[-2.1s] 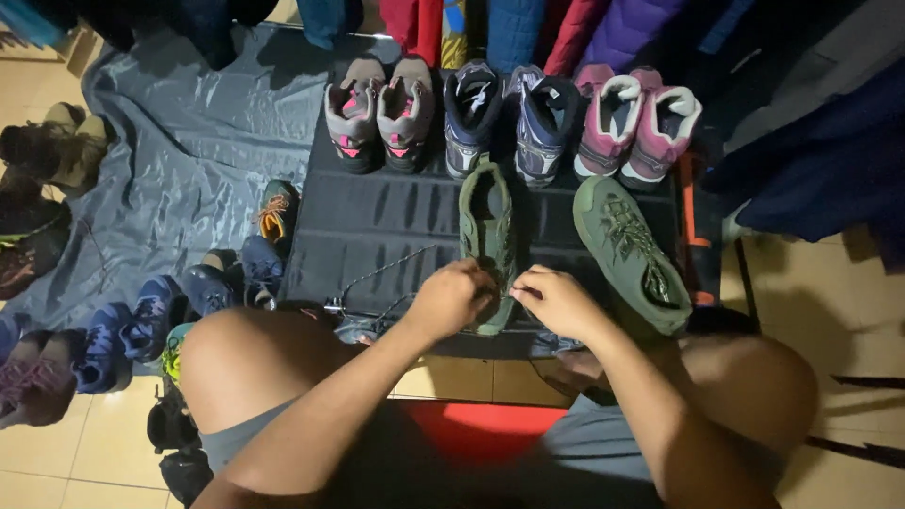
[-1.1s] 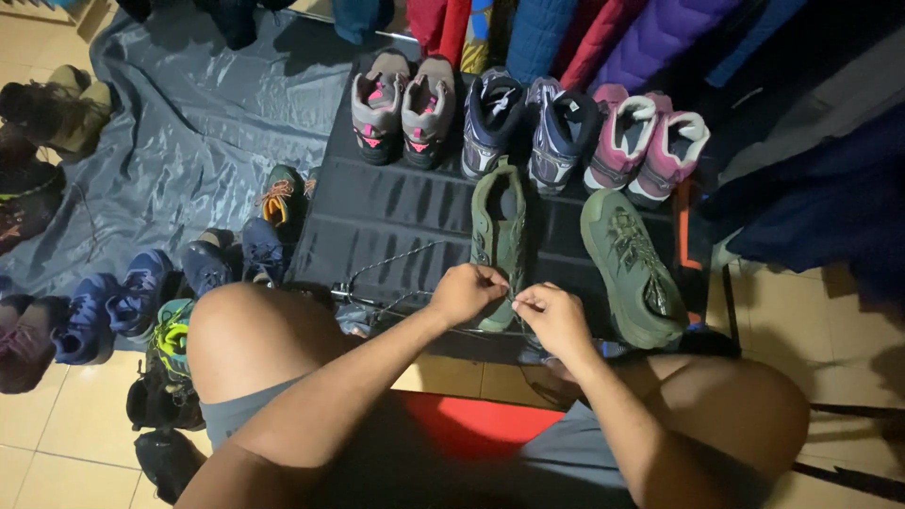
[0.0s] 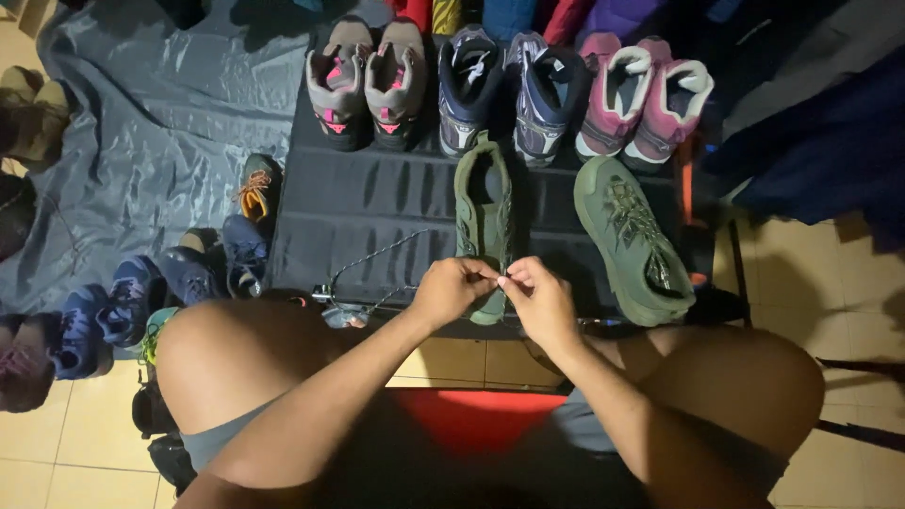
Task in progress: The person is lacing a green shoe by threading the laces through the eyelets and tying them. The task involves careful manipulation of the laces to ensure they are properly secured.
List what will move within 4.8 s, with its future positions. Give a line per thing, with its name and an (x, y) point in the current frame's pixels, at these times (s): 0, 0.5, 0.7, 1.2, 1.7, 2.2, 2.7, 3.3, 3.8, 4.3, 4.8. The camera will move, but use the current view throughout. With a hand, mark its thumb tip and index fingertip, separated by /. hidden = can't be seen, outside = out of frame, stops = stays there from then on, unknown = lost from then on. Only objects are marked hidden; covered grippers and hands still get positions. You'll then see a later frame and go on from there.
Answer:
dark speckled shoelace: (498, 281) (501, 282) (499, 281) (502, 280) (501, 285) (501, 280) (488, 283) (467, 284) (475, 282) stops
left hand: (495, 283)/(500, 279) (487, 291)/(486, 286) (486, 290)/(485, 285) (486, 289)/(484, 286) (485, 289)/(481, 286) (486, 288)/(484, 286) (449, 298)/(453, 255) (416, 227)/(411, 224) (454, 268)/(451, 264) (482, 301)/(481, 295) (481, 292)/(480, 286)
right hand: (502, 283)/(510, 275) (505, 266)/(506, 266) (497, 264)/(506, 265) (661, 169)/(659, 168) (529, 263)/(522, 265) (659, 177)/(653, 183) (548, 233)/(548, 222) (497, 293)/(492, 287) (499, 295)/(489, 282) (496, 293)/(494, 291) (492, 294)/(487, 280)

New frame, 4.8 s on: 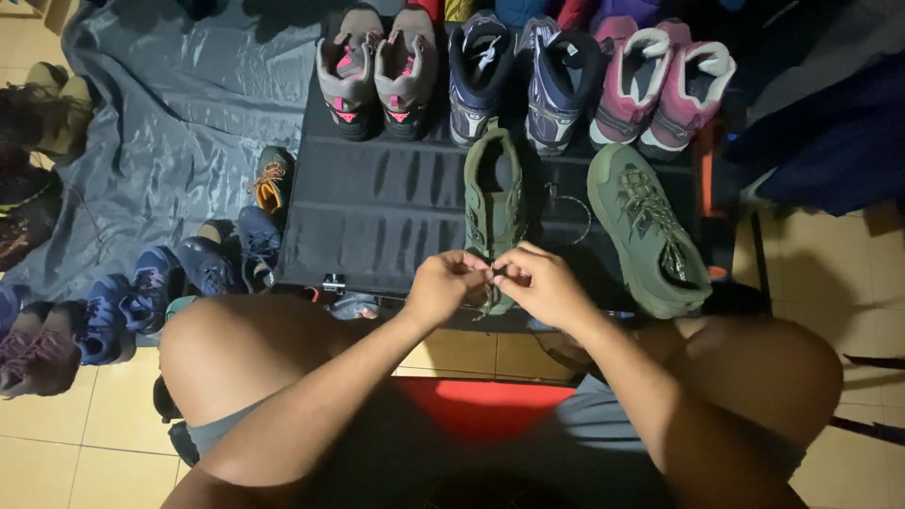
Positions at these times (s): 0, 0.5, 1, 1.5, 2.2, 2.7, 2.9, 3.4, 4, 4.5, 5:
dark speckled shoelace: (489, 273) (488, 269) (487, 267) (488, 268) (486, 265) (484, 265) (483, 265) (482, 261) (482, 254) (481, 254) (484, 261)
left hand: (490, 281)/(489, 275) (480, 244)/(491, 230) (476, 255)/(485, 242) (477, 255)/(486, 238) (475, 265)/(484, 235) (478, 268)/(480, 261) (478, 261)/(476, 256) (331, 195)/(345, 175) (432, 222)/(423, 210) (457, 269)/(464, 243) (459, 252)/(456, 241)
right hand: (502, 283)/(496, 269) (494, 269)/(489, 260) (493, 282)/(497, 277) (495, 279)/(499, 279) (486, 273)/(494, 277) (489, 276)/(492, 272) (491, 273)/(493, 271) (501, 281)/(494, 277) stops

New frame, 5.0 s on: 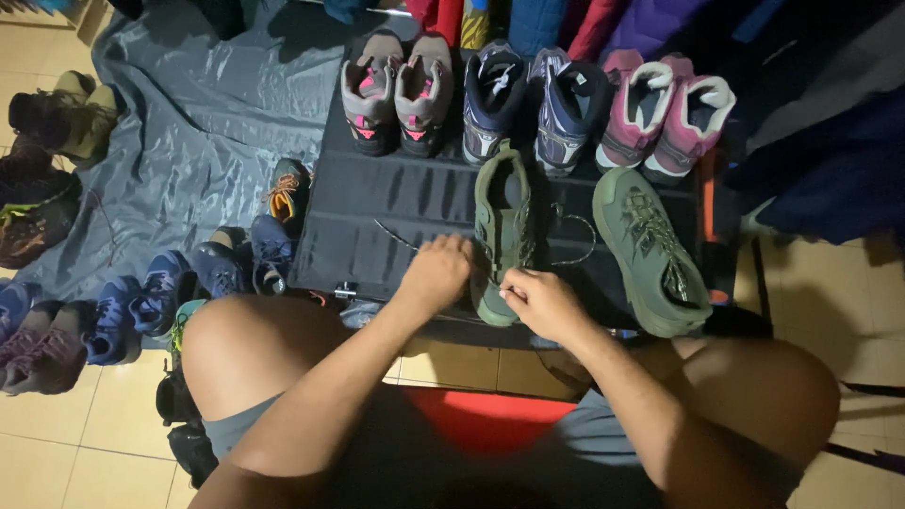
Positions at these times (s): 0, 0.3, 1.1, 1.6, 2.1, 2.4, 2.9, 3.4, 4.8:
dark speckled shoelace: (491, 274) (488, 269) (499, 277) (501, 277) (512, 271) (511, 276) (510, 273) (508, 276) (480, 266)
left hand: (467, 265)/(464, 254) (465, 263)/(457, 255) (478, 285)/(476, 247) (484, 311)/(490, 249) (493, 302)/(495, 265) (490, 291)/(492, 280) (497, 289)/(492, 283) (494, 290)/(487, 281) (369, 233)/(363, 234)
right hand: (507, 296)/(506, 292) (505, 298)/(504, 295) (523, 281)/(519, 277) (530, 270)/(524, 267) (533, 269)/(531, 272) (530, 275)/(531, 276) (528, 271)/(525, 271) (532, 269)/(527, 266) (567, 235)/(570, 213)

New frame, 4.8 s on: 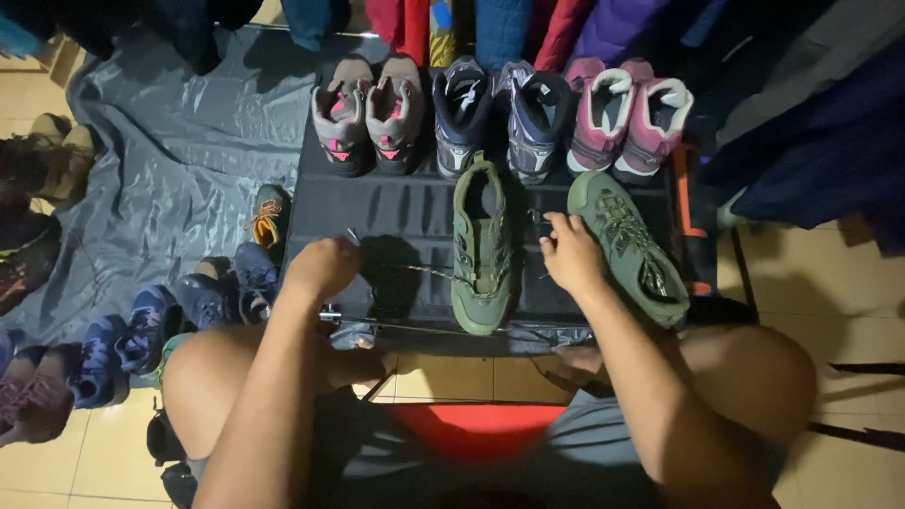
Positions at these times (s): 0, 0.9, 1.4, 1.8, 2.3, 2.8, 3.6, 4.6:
left hand: (351, 253)/(346, 255) (404, 233)/(400, 231) (458, 281)/(458, 272) (463, 285)/(462, 269) (464, 277)/(463, 266) (463, 276)/(464, 272) (456, 265)/(456, 263) (311, 188)/(312, 187)
right hand: (546, 240)/(546, 218) (555, 281)/(544, 265) (503, 291)/(498, 283) (481, 291)/(485, 278) (480, 287)/(484, 277) (473, 283)/(479, 274) (476, 287)/(480, 271) (481, 291)/(477, 264)

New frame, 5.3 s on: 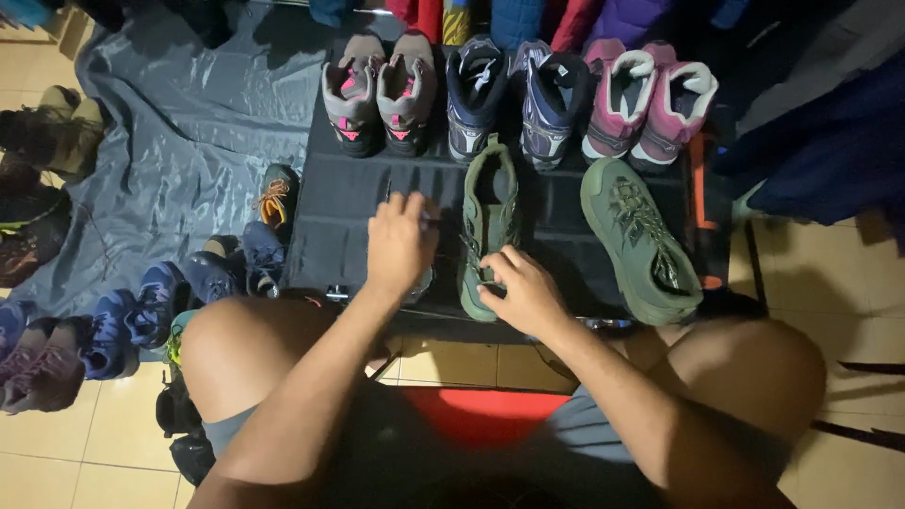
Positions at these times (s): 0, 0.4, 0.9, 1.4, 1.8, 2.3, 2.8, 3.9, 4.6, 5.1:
dark speckled shoelace: (471, 256) (453, 257) (468, 245) (462, 265) (490, 263) (508, 263) (496, 275) (501, 270) stops
left hand: (434, 233)/(422, 210) (460, 268)/(462, 270) (368, 187)/(378, 194) (317, 170)/(324, 160) (467, 244)/(480, 246) (506, 279)/(510, 278) (475, 261)/(476, 252) (494, 272)/(497, 265) (491, 275)/(497, 267) (478, 266)/(492, 266)
right hand: (480, 290)/(483, 269) (480, 294)/(485, 277) (505, 287)/(504, 279) (532, 322)/(522, 322) (510, 272)/(502, 252) (555, 230)/(550, 226) (512, 275)/(512, 271) (507, 274)/(508, 275) (511, 257)/(506, 253) (511, 277)/(525, 275)

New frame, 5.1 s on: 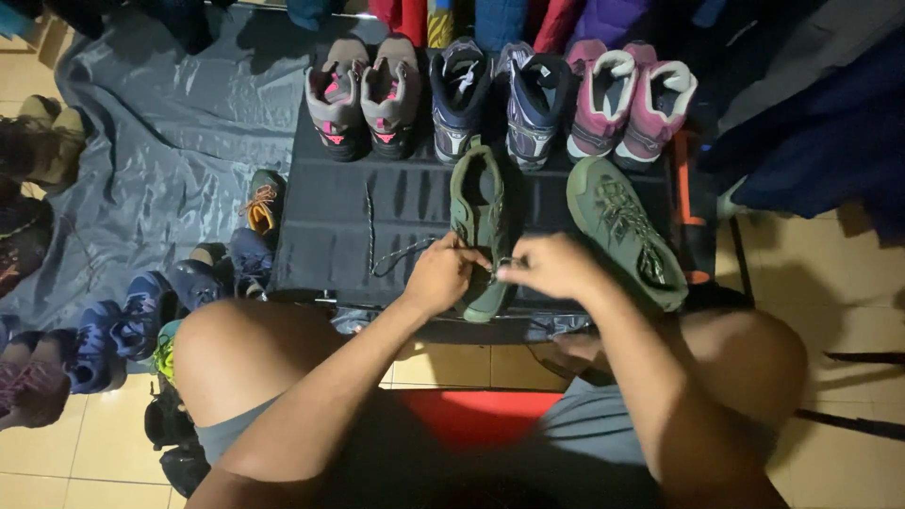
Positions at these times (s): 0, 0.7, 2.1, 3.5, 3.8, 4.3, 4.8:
dark speckled shoelace: (495, 269) (499, 261) (484, 263) (495, 243) (472, 237) (464, 234) (479, 223)
left hand: (470, 266)/(484, 266) (466, 263)/(479, 264) (456, 267)/(452, 248) (475, 243)/(483, 241) (421, 200)/(423, 214) (435, 245)/(416, 241) (449, 286)/(441, 236)
right hand: (503, 276)/(517, 274) (668, 160)/(644, 162) (517, 261)/(512, 245) (536, 248)/(535, 260) (539, 236)/(529, 232) (531, 235)/(518, 227) (632, 191)/(625, 171)

